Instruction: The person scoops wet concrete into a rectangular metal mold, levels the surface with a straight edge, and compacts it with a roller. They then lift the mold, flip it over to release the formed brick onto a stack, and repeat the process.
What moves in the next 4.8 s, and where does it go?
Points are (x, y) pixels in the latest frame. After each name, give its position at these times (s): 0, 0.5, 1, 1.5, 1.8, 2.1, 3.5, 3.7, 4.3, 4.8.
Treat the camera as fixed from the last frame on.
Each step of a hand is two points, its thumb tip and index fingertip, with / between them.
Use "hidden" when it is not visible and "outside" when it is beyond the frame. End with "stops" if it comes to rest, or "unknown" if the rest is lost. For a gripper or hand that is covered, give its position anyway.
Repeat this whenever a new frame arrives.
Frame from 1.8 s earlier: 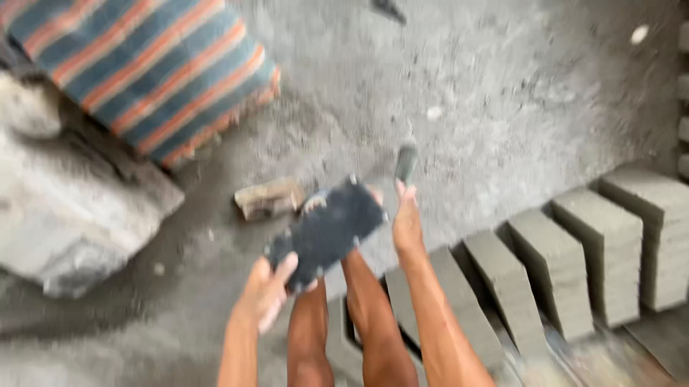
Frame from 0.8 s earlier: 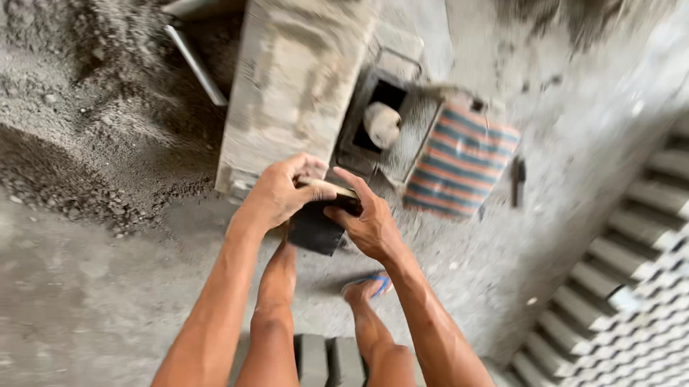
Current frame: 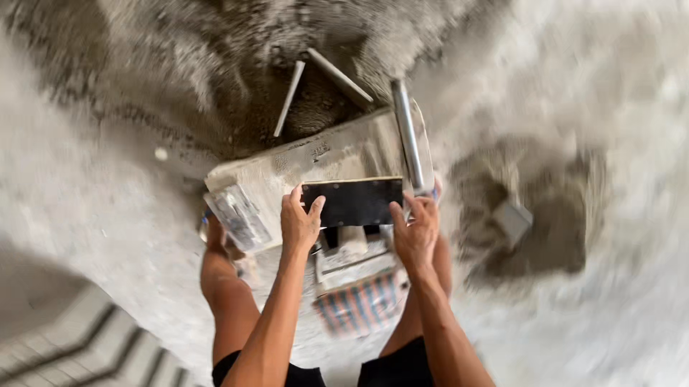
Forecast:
black studded base plate: (353, 201) (337, 181) (338, 195) stops
rectangular metal mold with handles: (350, 243) (350, 243) (350, 243) (350, 243) (350, 243) (349, 233) (343, 186) stops
metal scraper plate: (289, 99) (289, 99) (289, 99) (289, 99) (289, 99) (289, 99) (289, 99) (289, 99) (137, 49) (241, 43)
metal scraper plate: (340, 77) (340, 77) (340, 77) (340, 77) (340, 77) (340, 77) (340, 77) (340, 77) outside (315, 7)
left hand: (319, 201)/(299, 191) (322, 196)/(300, 192) (316, 212)/(295, 207) (336, 255)/(339, 243) (318, 255)/(309, 245) (307, 231)/(302, 235) (267, 194)/(271, 196) (281, 133)/(267, 126) (140, 52)/(136, 64) (250, 71)/(247, 66)
right hand: (391, 207)/(401, 197) (370, 185)/(368, 170) (375, 203)/(375, 192) (386, 258)/(380, 243) (388, 248)/(393, 236) (391, 221)/(396, 209) (402, 161)/(402, 168) (381, 114)/(380, 107) outside (321, 25)/(331, 35)

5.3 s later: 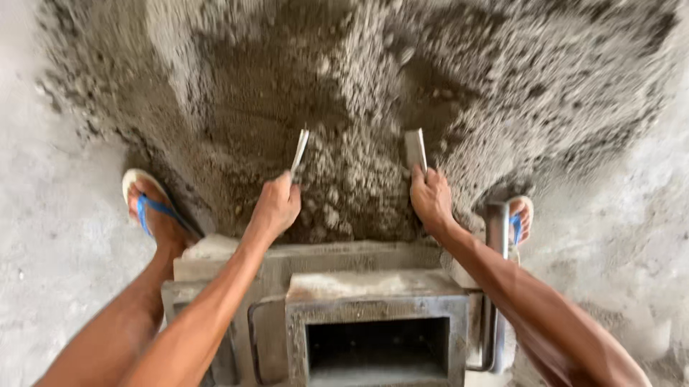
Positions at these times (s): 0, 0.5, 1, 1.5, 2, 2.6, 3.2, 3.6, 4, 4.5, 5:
metal scraper plate: (298, 157) (302, 158) (309, 251) (362, 312) (388, 384) (315, 144) (272, 180) (241, 265) (294, 338) (332, 347) (394, 380)
metal scraper plate: (416, 155) (420, 153) (509, 271) (480, 378) outside (342, 214) (375, 237) (359, 268) outside outside outside
left hand: (296, 201)/(294, 193) (304, 209)/(298, 189) (307, 327)/(301, 295) (337, 355)/(332, 332) outside (304, 177)/(297, 162) (264, 191)/(257, 195) (235, 313)/(223, 275) outside/(285, 379) outside/(322, 386) outside
right hand: (417, 184)/(413, 201) (428, 187)/(414, 192) (490, 312)/(466, 310) outside outside (364, 216)/(376, 226) (386, 235)/(396, 239) (375, 283)/(374, 271) outside outside outside

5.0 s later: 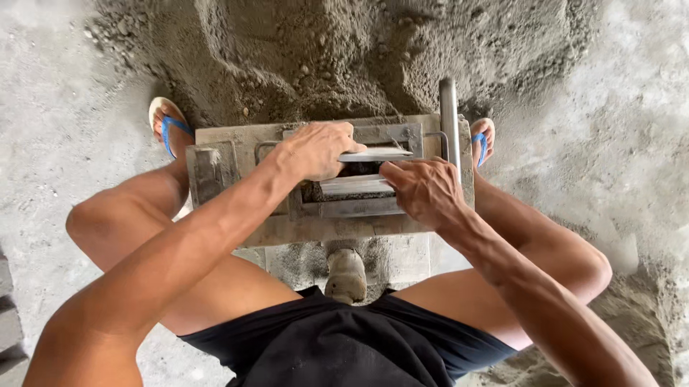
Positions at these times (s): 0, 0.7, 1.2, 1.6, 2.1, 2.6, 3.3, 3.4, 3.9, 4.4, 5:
metal scraper plate: (366, 155) (311, 142) (352, 153) (234, 156) (282, 45) (330, 64) stops
metal scraper plate: (361, 186) (406, 121) (365, 215) (498, 157) (418, 44) (393, 66) stops
wooden tamper block: (194, 292) (194, 292) (194, 292) (194, 292) (194, 292) (194, 292) (194, 292) (194, 292) (182, 291) (24, 280) (379, 155)
left hand: (340, 165)/(358, 156) (318, 187)/(303, 163) (323, 167)/(339, 157) (236, 188)/(229, 161) (275, 38)/(275, 29) (284, 70)/(273, 76) (129, 199)/(130, 187) (131, 251)/(112, 237) (206, 283)/(183, 276) (30, 274)/(24, 248) (418, 180)/(398, 145)
right hand: (400, 178)/(390, 184) (426, 169)/(411, 150) (407, 203)/(394, 205) (495, 178)/(504, 203) (423, 41)/(425, 36) (433, 64)/(432, 75) (377, 120)/(379, 133) (268, 138)/(266, 133) (161, 283)/(161, 277) (240, 197)/(226, 164) (438, 132)/(459, 138)

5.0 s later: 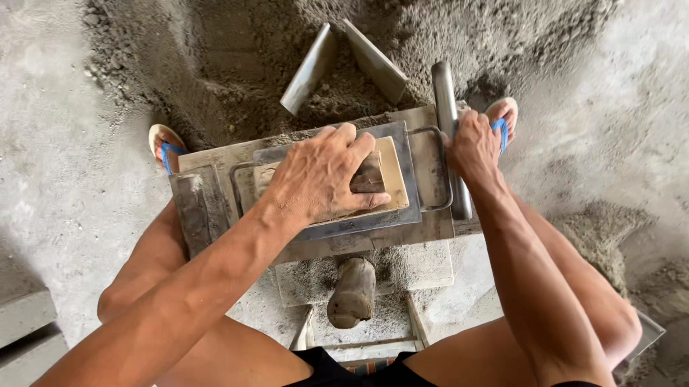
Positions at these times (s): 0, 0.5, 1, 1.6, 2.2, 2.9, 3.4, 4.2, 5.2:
wooden tamper block: (339, 180) (343, 174) (317, 199) (314, 196) (319, 194) (316, 189) (323, 192) (320, 195) (328, 184)
steel roller bar: (451, 140) (484, 133) (366, 213) (367, 236) (346, 215) (347, 228) (343, 192) (380, 229) (440, 192)
left hand: (391, 204)/(364, 164) (389, 205)/(369, 166) (323, 230)/(297, 156) (295, 237)/(282, 173) (293, 239)/(281, 174) (295, 235)/(281, 173) (302, 237)/(285, 169) (301, 233)/(285, 171) (355, 215)/(333, 171)
right hand: (433, 132)/(461, 135) (473, 124)/(483, 131) (354, 226)/(368, 224) (336, 209)/(345, 224) (304, 255)/(318, 239) (333, 214)/(332, 241) (324, 223)/(339, 236) (349, 209)/(357, 233) (420, 182)/(434, 207)

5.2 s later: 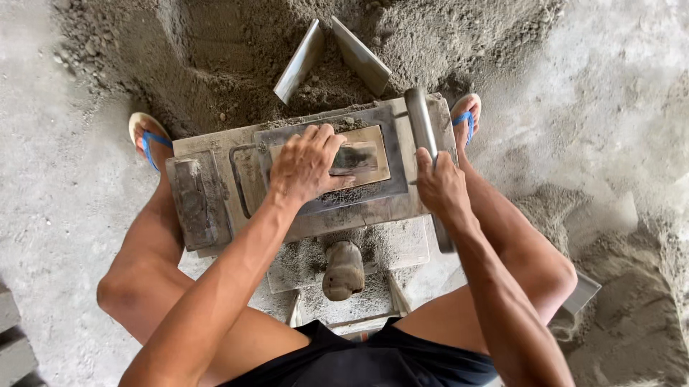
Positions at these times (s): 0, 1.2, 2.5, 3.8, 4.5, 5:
wide metal scraper plate: (581, 291) (581, 291) (581, 291) (493, 295) (624, 318) (428, 226)
wooden tamper block: (336, 161) (104, 317) (198, 309) stops
steel roller bar: (430, 169) (400, 173) stops
left hand: (359, 190)/(337, 151) (136, 320)/(101, 312) (318, 232)/(297, 199) (630, 315)/(606, 292) (613, 261)/(598, 235) (294, 186)/(290, 158)
right hand: (416, 158)/(425, 181) (112, 342)/(84, 321) (328, 194)/(324, 155) (490, 305)/(487, 302) (608, 323)/(618, 334) (435, 244)/(450, 233)

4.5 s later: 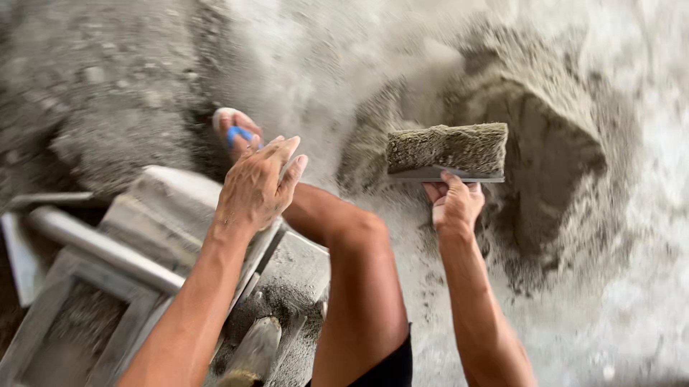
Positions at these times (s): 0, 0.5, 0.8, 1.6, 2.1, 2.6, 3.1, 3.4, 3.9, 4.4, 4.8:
wide metal scraper plate: (447, 159) (126, 299) (99, 318) (35, 363) (31, 270) outside (47, 335) outside (82, 295) (24, 329) (53, 369)
left hand: (302, 164)/(295, 145) outside outside outside outside outside outside outside outside outside outside
right hand: (442, 175)/(460, 175) (160, 304)/(170, 279) (94, 340)/(113, 311) (70, 346)/(60, 291) (72, 277)/(74, 251) (2, 354)/outside (62, 343)/(71, 321) outside/(49, 365) (94, 297)/(111, 247) (61, 308)/(66, 281) (130, 332)/(135, 304)

